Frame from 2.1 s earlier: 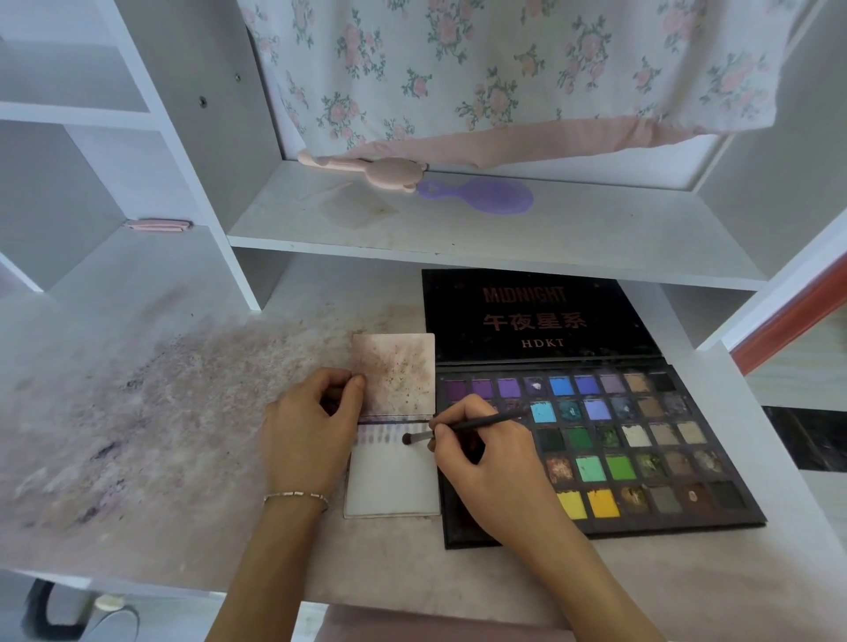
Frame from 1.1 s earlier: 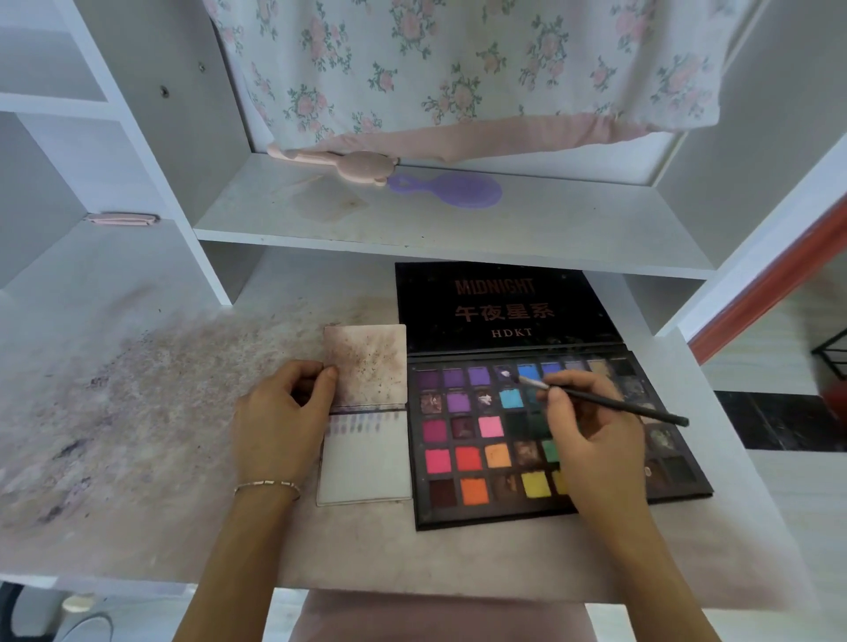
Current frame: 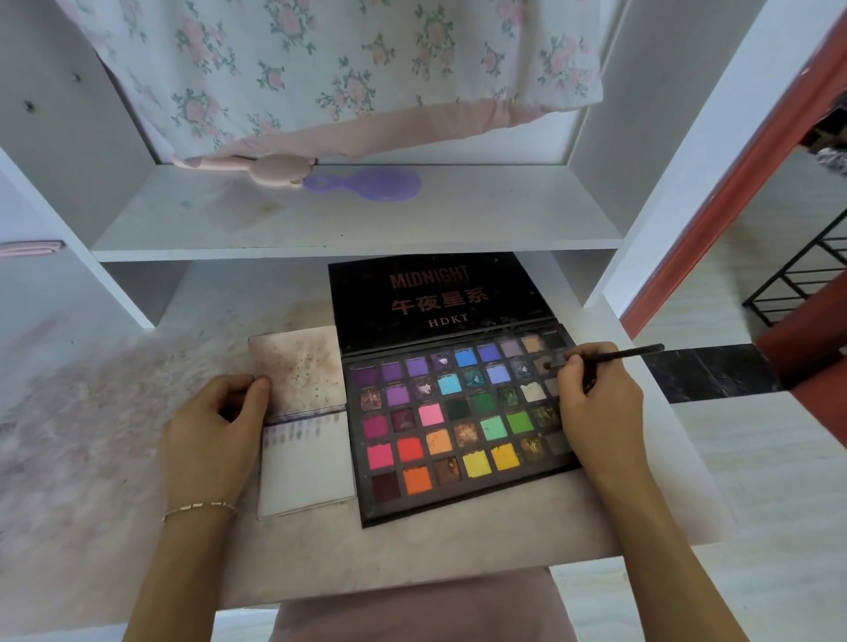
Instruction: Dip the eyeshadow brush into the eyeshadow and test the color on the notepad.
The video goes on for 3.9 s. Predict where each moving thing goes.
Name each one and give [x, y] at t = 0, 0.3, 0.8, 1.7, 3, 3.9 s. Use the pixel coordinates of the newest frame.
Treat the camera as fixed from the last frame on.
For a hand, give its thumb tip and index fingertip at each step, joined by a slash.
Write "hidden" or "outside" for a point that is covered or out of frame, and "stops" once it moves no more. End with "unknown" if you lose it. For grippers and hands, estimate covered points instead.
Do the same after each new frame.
black-handled eyeshadow brush: [605, 356] [607, 359] [464, 386] [380, 407] [381, 406] [527, 376]
right hand: [567, 354]/[559, 366] [567, 356]/[560, 364] [424, 389]/[417, 397] [343, 414]/[343, 420] [345, 413]/[344, 418] [485, 369]/[472, 359]

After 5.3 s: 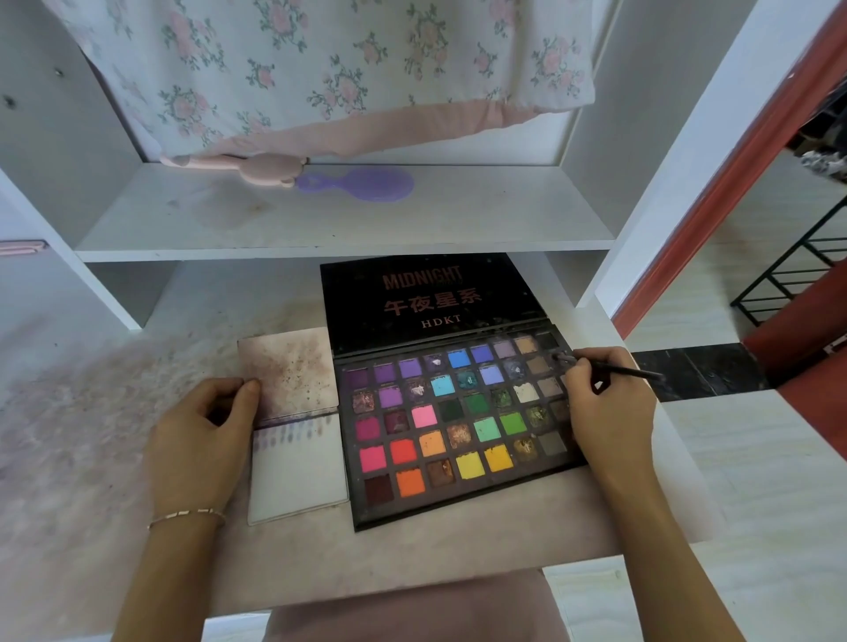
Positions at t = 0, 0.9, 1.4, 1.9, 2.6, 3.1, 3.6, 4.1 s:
black-handled eyeshadow brush: [609, 368] [417, 407] [385, 407] [384, 412] [384, 409] [384, 411] [463, 391] [442, 421]
right hand: [578, 359]/[574, 353] [375, 413]/[372, 420] [351, 415]/[342, 421] [350, 419]/[344, 425] [349, 417]/[343, 423] [351, 420]/[344, 424] [419, 378]/[402, 384] [403, 423]/[391, 430]

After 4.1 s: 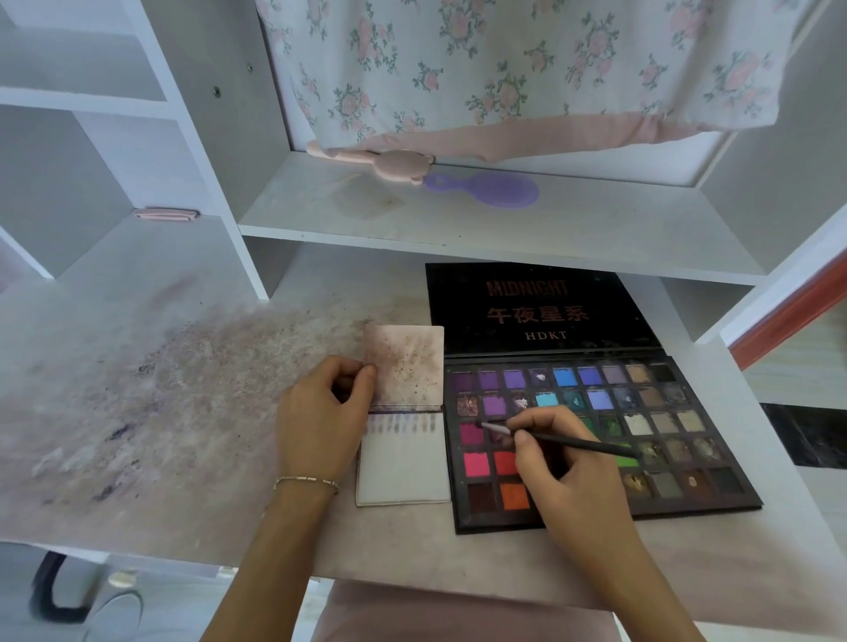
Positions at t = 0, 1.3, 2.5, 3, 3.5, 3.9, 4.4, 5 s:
black-handled eyeshadow brush: [555, 438] [474, 433] [425, 437] [424, 437] [443, 424] [553, 415] [579, 409] [573, 410]
right hand: [508, 432]/[502, 437] [427, 434]/[426, 440] [387, 445]/[383, 451] [387, 444]/[383, 450] [404, 422]/[390, 419] [498, 404]/[485, 399] [526, 411]/[514, 417] [522, 411]/[511, 425]

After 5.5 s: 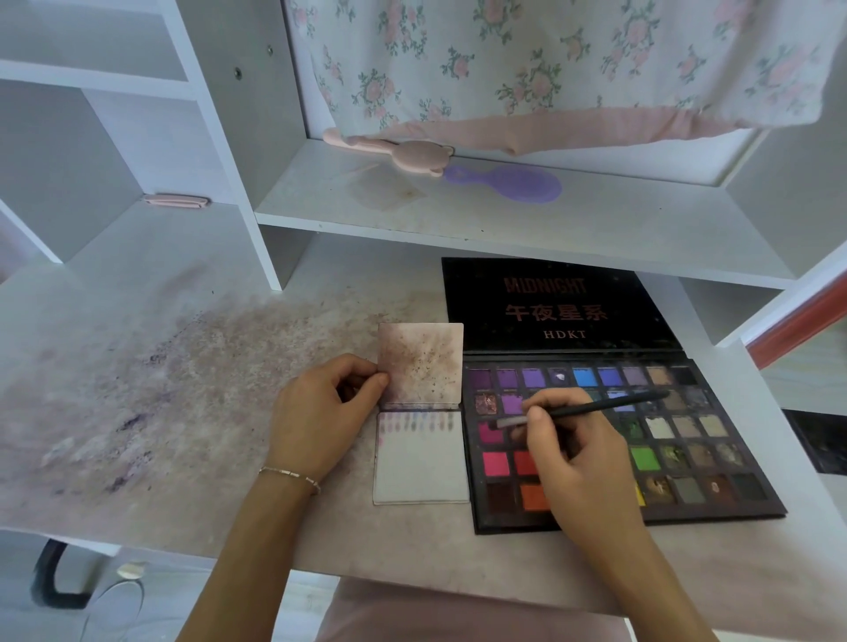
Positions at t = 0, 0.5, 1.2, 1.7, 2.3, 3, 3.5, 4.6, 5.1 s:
black-handled eyeshadow brush: [578, 409] [456, 421] [453, 425] [453, 425] [464, 421] [451, 424] [600, 407] [632, 453] [636, 449]
right hand: [525, 404]/[518, 418] [410, 425]/[416, 433] [409, 431]/[412, 436] [410, 431]/[416, 436] [418, 425]/[424, 432] [407, 429]/[413, 436] [538, 383]/[534, 380] [584, 441]/[573, 442] [584, 434]/[572, 438]

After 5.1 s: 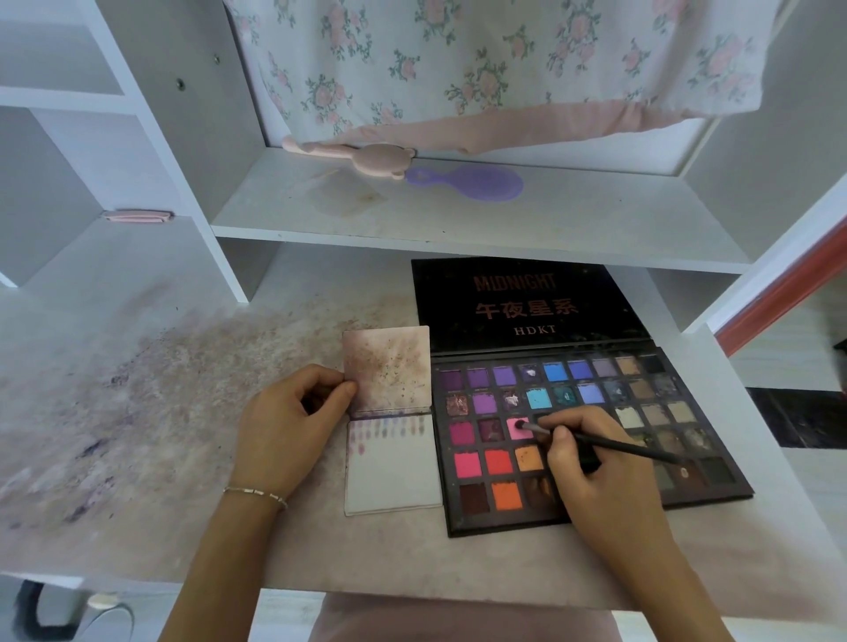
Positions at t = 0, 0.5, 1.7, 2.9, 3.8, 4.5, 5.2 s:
black-handled eyeshadow brush: [602, 442] [578, 431] [435, 439] [446, 439] [649, 413] [633, 427] [632, 430]
right hand: [553, 430]/[540, 435] [527, 422]/[517, 429] [398, 446]/[390, 445] [404, 447]/[395, 445] [589, 405]/[581, 408] [576, 422]/[564, 425] [576, 426]/[560, 426]

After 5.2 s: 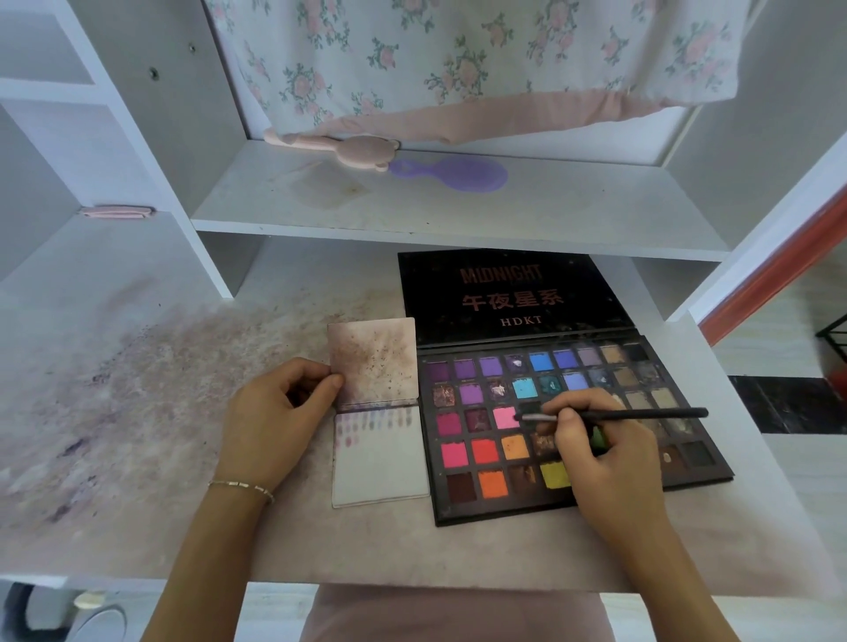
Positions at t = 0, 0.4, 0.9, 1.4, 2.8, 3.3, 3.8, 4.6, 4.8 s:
black-handled eyeshadow brush: [611, 414] [459, 412] [428, 411] [427, 413] [455, 402] [589, 395] [652, 389] [641, 391] [644, 391]
right hand: [558, 412]/[542, 412] [417, 421]/[410, 422] [392, 421]/[383, 424] [389, 424]/[384, 424] [413, 406]/[401, 398] [536, 380]/[520, 381] [603, 387]/[595, 399] [592, 395]/[585, 400] [592, 397]/[587, 400]

